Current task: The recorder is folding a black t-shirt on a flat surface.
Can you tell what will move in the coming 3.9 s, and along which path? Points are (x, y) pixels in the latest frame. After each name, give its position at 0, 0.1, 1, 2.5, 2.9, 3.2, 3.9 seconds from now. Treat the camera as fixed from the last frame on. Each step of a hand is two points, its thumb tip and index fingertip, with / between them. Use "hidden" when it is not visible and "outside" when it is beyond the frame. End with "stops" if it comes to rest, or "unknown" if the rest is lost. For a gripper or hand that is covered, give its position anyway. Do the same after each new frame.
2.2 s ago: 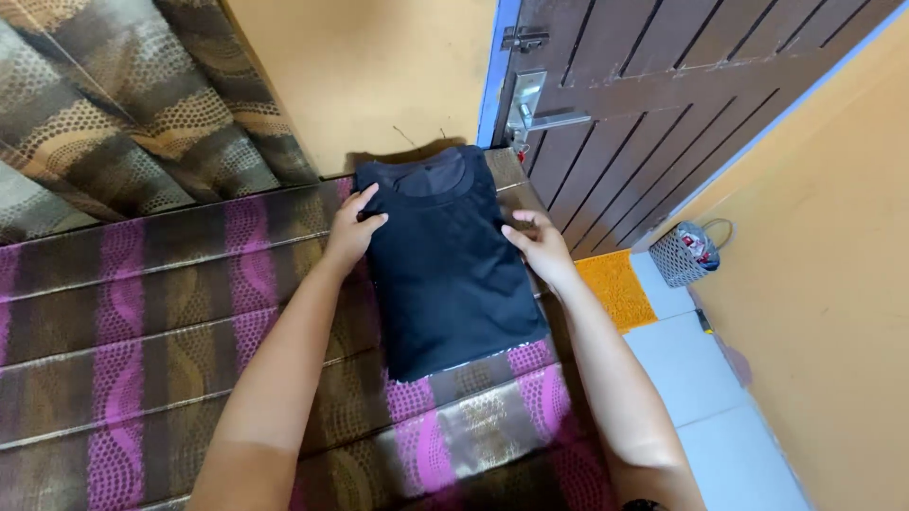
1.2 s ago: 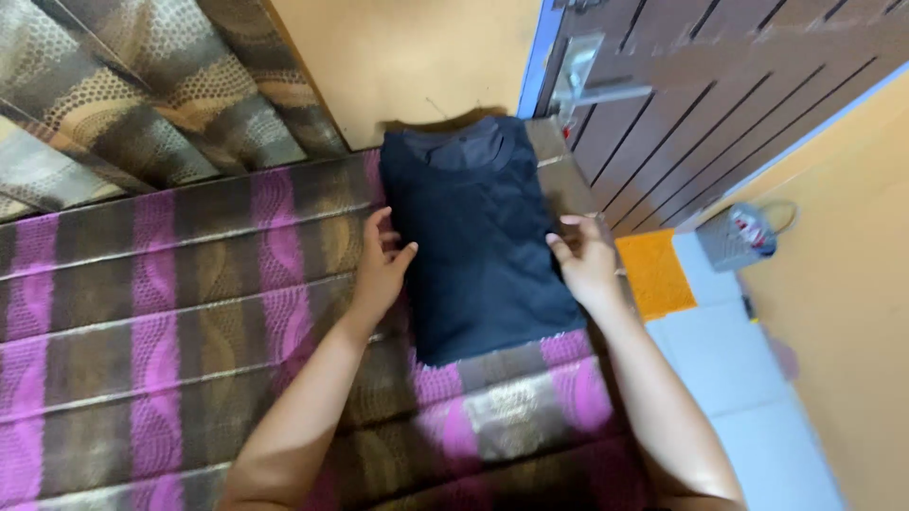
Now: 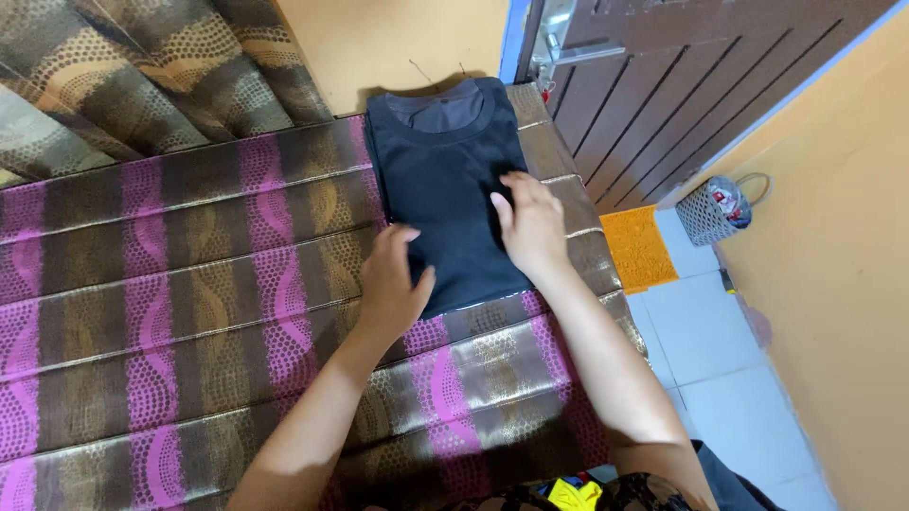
left hand: (429, 266)/(412, 229) (452, 221)/(439, 193) (494, 157)/(491, 127) (450, 182)/(437, 141) (398, 141)/(371, 107) (401, 286)/(387, 229) (311, 388)/(285, 334)
right hand: (495, 198)/(509, 180) (476, 181)/(484, 155) (446, 288)/(481, 224) (476, 307)/(484, 255) (456, 333)/(467, 283) (439, 343)/(477, 291) (358, 388)/(390, 331)

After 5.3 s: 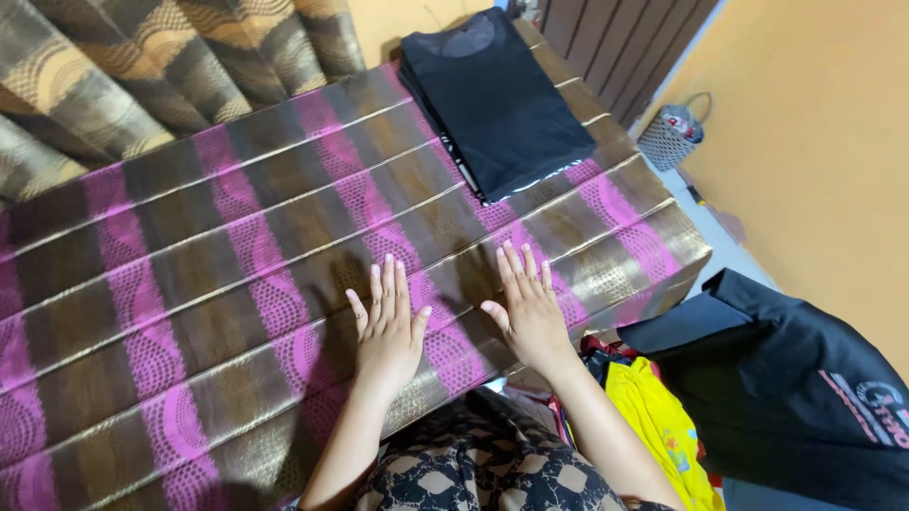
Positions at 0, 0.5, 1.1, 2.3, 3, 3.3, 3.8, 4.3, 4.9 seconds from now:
black t-shirt with printed logo: (795, 380) (795, 380) (795, 380) (639, 368) (650, 360) (655, 357) (671, 347) (596, 350) (446, 301)
left hand: (425, 306)/(395, 264) (503, 321)/(485, 271) (673, 350)/(680, 301) (646, 315)/(640, 322) (680, 306)/(692, 270) (691, 292)/(706, 285) (777, 321)/(797, 315) (679, 378)/(706, 340) (375, 437)/(364, 416)
right hand: (482, 305)/(504, 251) (565, 338)/(602, 292) (731, 401)/(787, 376) (787, 469)/(793, 466) (786, 443)/(834, 435) (814, 421)/(830, 424) (825, 371)/(830, 367) (698, 367)/(701, 354) (433, 424)/(441, 365)

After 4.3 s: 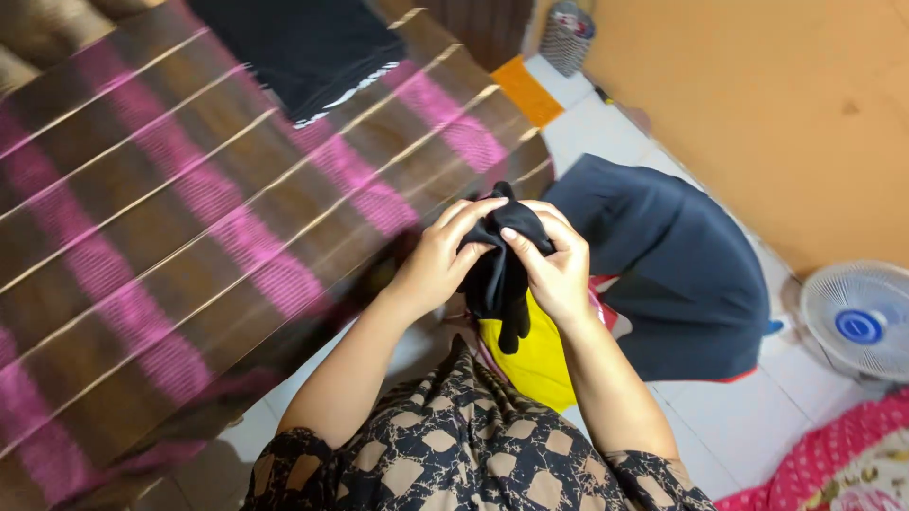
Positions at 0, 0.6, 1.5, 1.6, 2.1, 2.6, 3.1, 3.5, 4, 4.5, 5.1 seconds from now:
black t-shirt with printed logo: (503, 258) (122, 373) outside outside (40, 150) (62, 167) (23, 219) (64, 246) (78, 248) (52, 253) (113, 240)
left hand: (488, 247)/(502, 203) (133, 344)/(92, 322) outside outside (112, 173)/(98, 168) (101, 208)/(94, 202) outside outside (50, 302)/(24, 297) outside (0, 270)/outside
right hand: (506, 234)/(508, 221) (255, 334)/(254, 277) (35, 34)/outside (79, 69)/(21, 37) (182, 161)/(138, 156) (218, 145)/(195, 140) (240, 157)/(230, 153) (271, 203)/(267, 184) (95, 187)/(109, 177) (56, 157)/(27, 138) (236, 53)/(237, 54)

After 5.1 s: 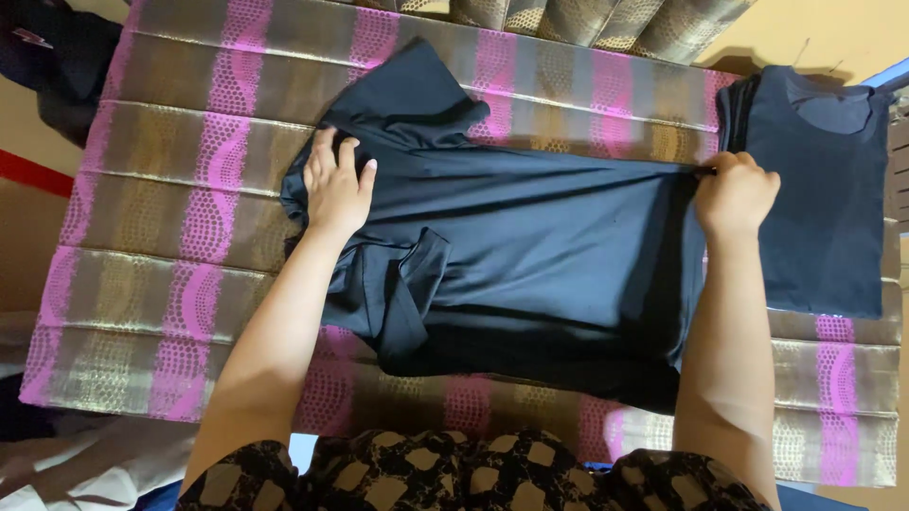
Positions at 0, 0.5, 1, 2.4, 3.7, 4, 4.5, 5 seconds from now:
black t-shirt with printed logo: (504, 248) (495, 231) (492, 241) (505, 234) (468, 236) (481, 231) (476, 227) (498, 271)
left hand: (371, 164)/(353, 142) (303, 99)/(311, 84) (337, 85)/(331, 70) (341, 282)/(335, 274) (270, 112)/(262, 107) (352, 192)/(336, 152) (357, 304)/(356, 258) (339, 393)/(328, 379)
right hand: (705, 174)/(702, 173) (711, 165)/(706, 158) (683, 168)/(686, 160) (459, 344)/(459, 308) (453, 361)/(444, 336) (456, 359)/(449, 333) (572, 355)/(566, 327) (694, 387)/(691, 365)

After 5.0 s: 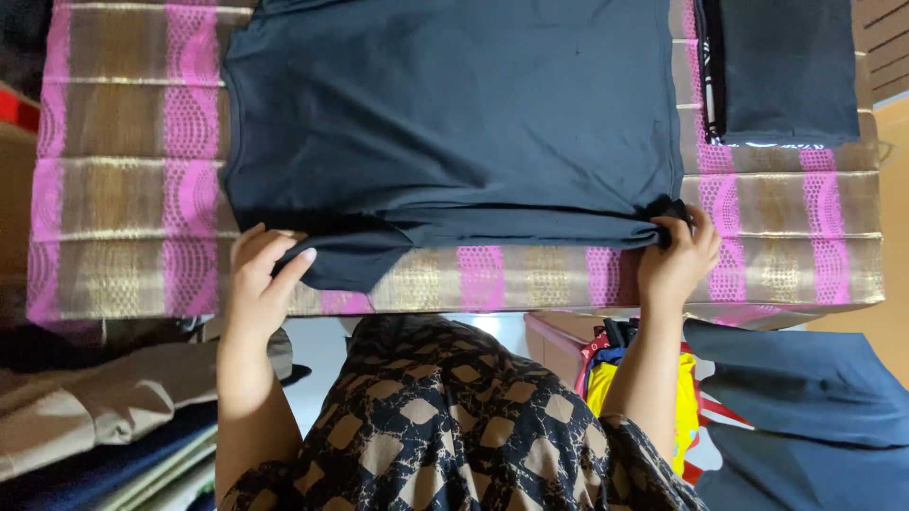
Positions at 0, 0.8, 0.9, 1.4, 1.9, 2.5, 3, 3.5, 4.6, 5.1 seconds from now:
black t-shirt with printed logo: (454, 121) (475, 177) (478, 179) (479, 144) (460, 123) (455, 120) (449, 132) (441, 151) (461, 154) (459, 159)
left hand: (313, 255)/(302, 244) (300, 314)/(287, 318) (298, 316)/(284, 320) (287, 213)/(267, 214) (283, 98)/(266, 89) (240, 207)/(227, 213) (227, 219)/(212, 222) (211, 247)/(213, 233) (280, 241)/(244, 210) (262, 182)/(266, 183)
right hand: (662, 243)/(657, 221) (692, 275)/(686, 248) (693, 272)/(688, 248) (695, 197)/(703, 186) (663, 136)/(667, 132) (671, 195)/(695, 180) (669, 206)/(672, 202) (663, 242)/(665, 226) (586, 200)/(603, 177) (366, 220)/(338, 192)

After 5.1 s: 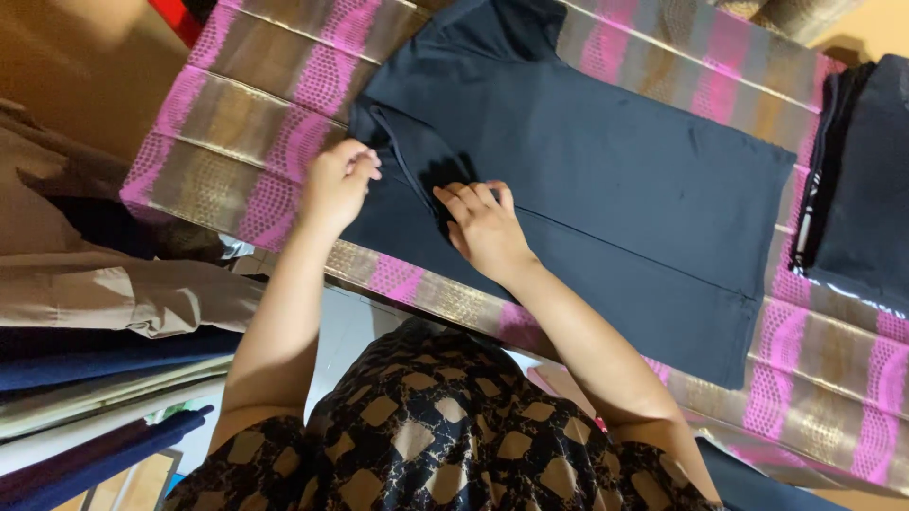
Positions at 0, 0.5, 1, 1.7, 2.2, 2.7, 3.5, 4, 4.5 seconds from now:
black t-shirt with printed logo: (561, 199) (552, 188) (553, 194) (559, 188) (548, 190) (520, 209) (545, 244) (537, 234) (540, 235)
left hand: (371, 157)/(373, 158) (348, 124)/(375, 156) (387, 159)/(360, 119) (382, 123)/(371, 74) (431, 46)/(416, 18) (412, 20)/(406, 18) (376, 183)/(367, 182) (349, 188)/(342, 184) (359, 191)/(351, 166)
right hand: (453, 225)/(439, 191) (449, 212)/(437, 199) (500, 227)/(476, 199) (500, 210)/(497, 185) (637, 148)/(641, 120) (698, 173)/(708, 169) (749, 302)/(753, 286) (764, 320)/(768, 298) (755, 341)/(751, 318)

